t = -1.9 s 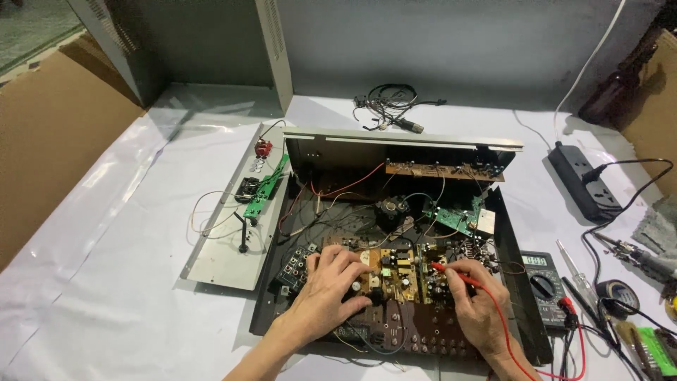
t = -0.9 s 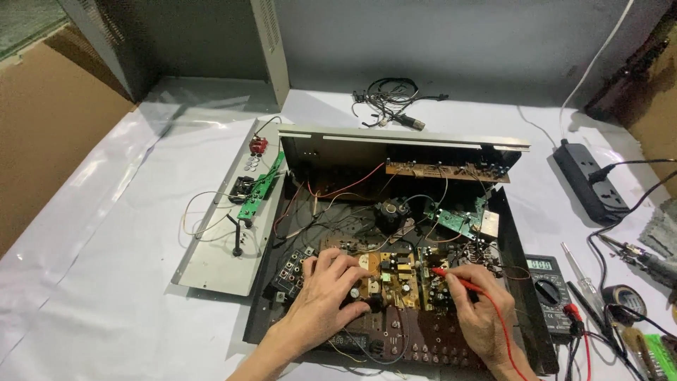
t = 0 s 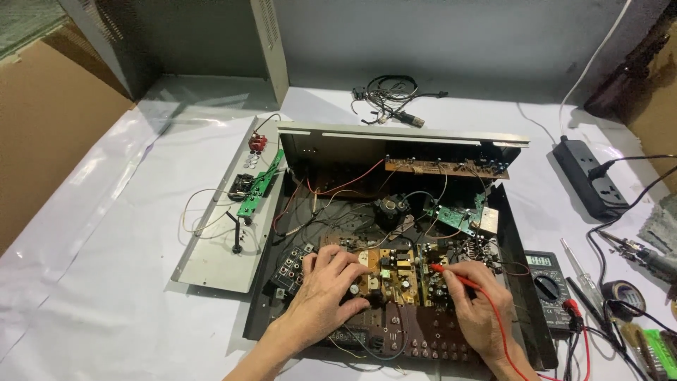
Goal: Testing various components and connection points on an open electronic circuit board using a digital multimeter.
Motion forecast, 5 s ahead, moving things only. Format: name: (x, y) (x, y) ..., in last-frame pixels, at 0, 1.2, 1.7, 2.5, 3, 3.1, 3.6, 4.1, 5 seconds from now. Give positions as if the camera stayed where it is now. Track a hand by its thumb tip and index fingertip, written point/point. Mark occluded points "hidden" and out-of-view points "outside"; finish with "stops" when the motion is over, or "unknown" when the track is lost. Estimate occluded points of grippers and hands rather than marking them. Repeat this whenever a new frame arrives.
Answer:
red multimeter test probe: (451, 274) (449, 273) (450, 273) (455, 275) (453, 274) (450, 273) (450, 273) (450, 273) (470, 271)
left hand: (368, 306)/(366, 272) (369, 306)/(366, 273) (368, 305)/(366, 272) (368, 304)/(366, 272) (369, 305)/(366, 272) (368, 305)/(366, 272) (369, 305)/(366, 272) (368, 305)/(364, 273) (379, 288)/(368, 262)
right hand: (447, 274)/(443, 270) (448, 274)/(444, 272) (448, 274)/(444, 272) (454, 273)/(448, 274) (450, 273)/(446, 271) (449, 273)/(444, 271) (449, 274)/(445, 272) (449, 274)/(444, 272) (473, 266)/(462, 274)

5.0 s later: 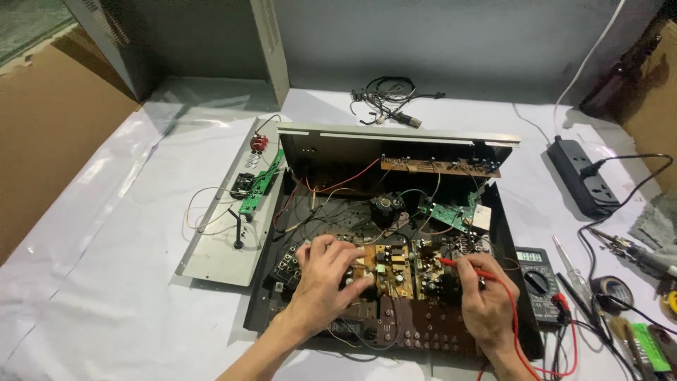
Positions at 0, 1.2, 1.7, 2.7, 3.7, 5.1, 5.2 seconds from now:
red multimeter test probe: (461, 267) (448, 267) (446, 267) (454, 264) stops
left hand: (373, 282)/(363, 257) (416, 272)/(413, 253) (415, 272)/(412, 254) (417, 268)/(419, 250) (416, 274)/(413, 252) stops
right hand: (463, 262)/(454, 269) (442, 265)/(438, 263) (438, 267)/(434, 264) (449, 262)/(443, 260) (451, 261)/(444, 264) stops

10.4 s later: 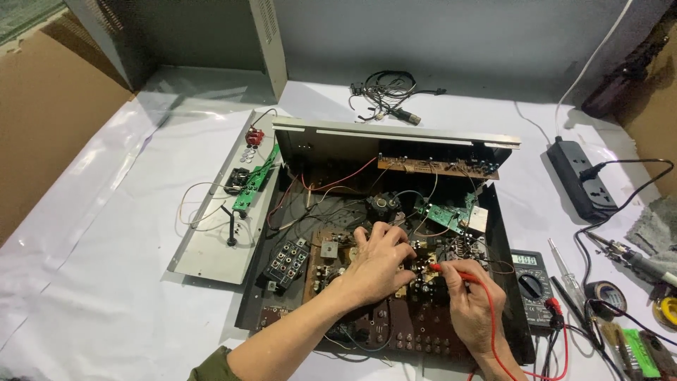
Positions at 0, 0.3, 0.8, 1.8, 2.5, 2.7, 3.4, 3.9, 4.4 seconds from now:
left hand: (412, 278)/(409, 257) (412, 278)/(409, 257) (412, 278)/(409, 257) (412, 279)/(410, 256) (423, 298)/(415, 280) (418, 295)/(418, 280) (420, 300)/(408, 268) stops

